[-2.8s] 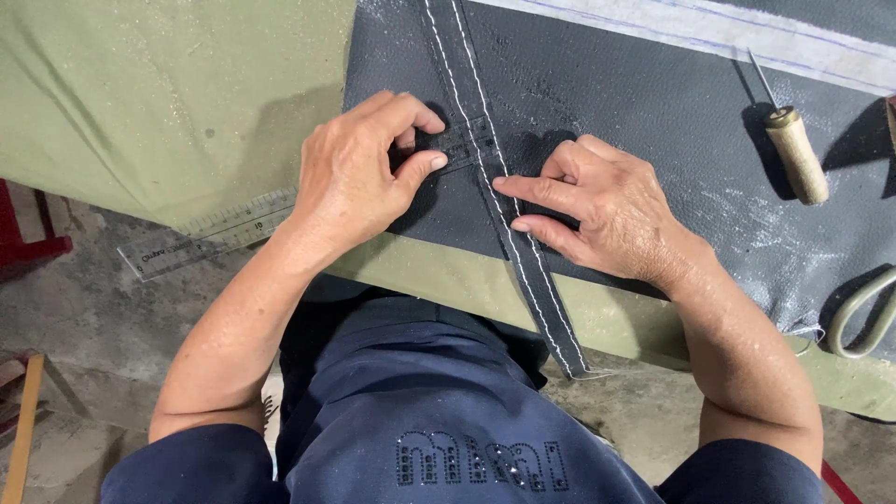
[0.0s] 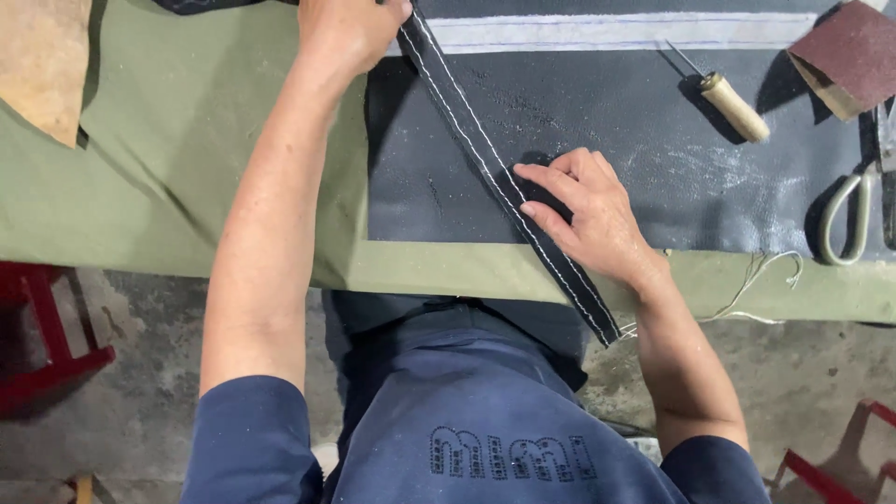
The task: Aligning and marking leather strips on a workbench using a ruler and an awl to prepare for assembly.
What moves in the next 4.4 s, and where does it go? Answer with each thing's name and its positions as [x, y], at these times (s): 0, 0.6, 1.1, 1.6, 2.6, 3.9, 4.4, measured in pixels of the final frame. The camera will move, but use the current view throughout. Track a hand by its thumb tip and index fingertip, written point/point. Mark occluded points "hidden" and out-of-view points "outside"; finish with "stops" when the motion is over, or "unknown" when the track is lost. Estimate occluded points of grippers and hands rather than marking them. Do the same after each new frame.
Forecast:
clear plastic ruler: hidden hidden [319, 86] [330, 115] [326, 114] [328, 120] [335, 132]
black leather strip with white stitching: [493, 165] [477, 88] [479, 75] [482, 97] [484, 103] [486, 111] [488, 126]
left hand: outside outside [452, 30]/[452, 9] [436, 63]/[433, 49] [440, 73]/[433, 56] [440, 72]/[433, 57] [441, 75]/[431, 66]
right hand: [525, 203]/[518, 170] [508, 227]/[509, 185] [515, 196]/[508, 177] [512, 194]/[507, 175] [509, 192]/[506, 175] [507, 193]/[503, 176] [507, 198]/[501, 181]

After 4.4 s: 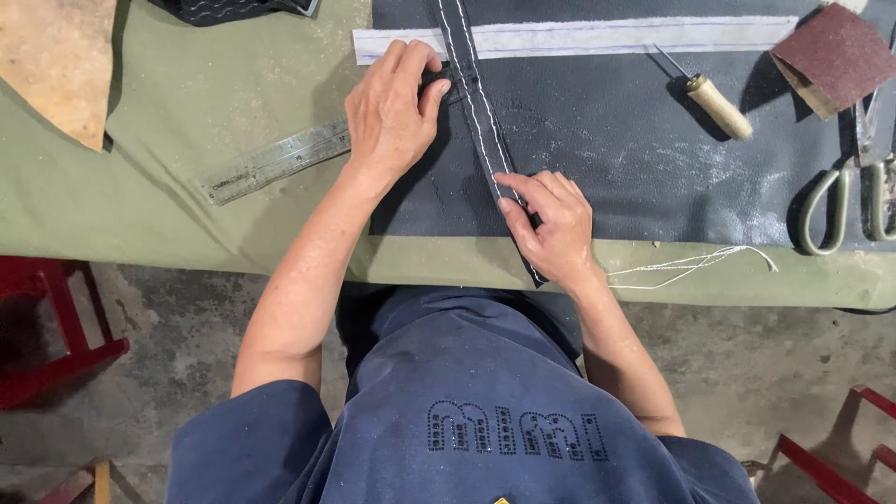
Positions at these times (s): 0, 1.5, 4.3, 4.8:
clear plastic ruler: [342, 136] [359, 175] stops
black leather strip with white stitching: [484, 129] [488, 144] [504, 162] [504, 162]
left hand: [441, 81]/[431, 73] [457, 133]/[455, 112] [459, 126]/[453, 123] [463, 126]/[460, 122]

